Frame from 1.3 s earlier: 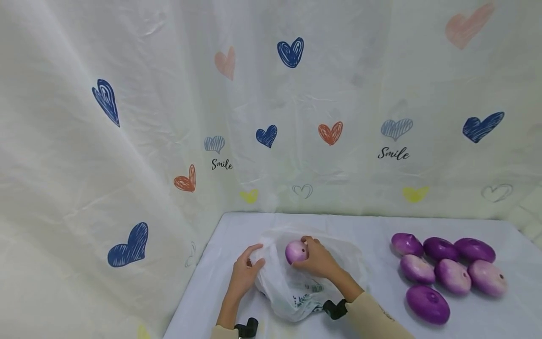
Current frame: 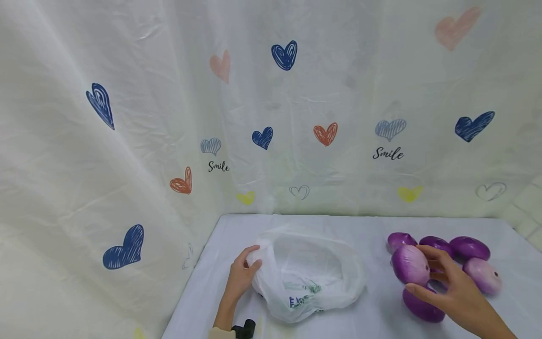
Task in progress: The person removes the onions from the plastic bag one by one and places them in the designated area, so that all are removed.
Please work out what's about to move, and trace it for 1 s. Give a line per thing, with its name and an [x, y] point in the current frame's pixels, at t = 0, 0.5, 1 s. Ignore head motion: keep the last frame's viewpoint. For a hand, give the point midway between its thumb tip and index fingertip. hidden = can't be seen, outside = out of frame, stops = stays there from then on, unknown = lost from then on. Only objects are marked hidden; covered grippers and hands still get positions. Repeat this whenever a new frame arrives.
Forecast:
pale purple onion: [411, 266] [460, 276] [473, 287]
right hand: [420, 267] [470, 275] [486, 285]

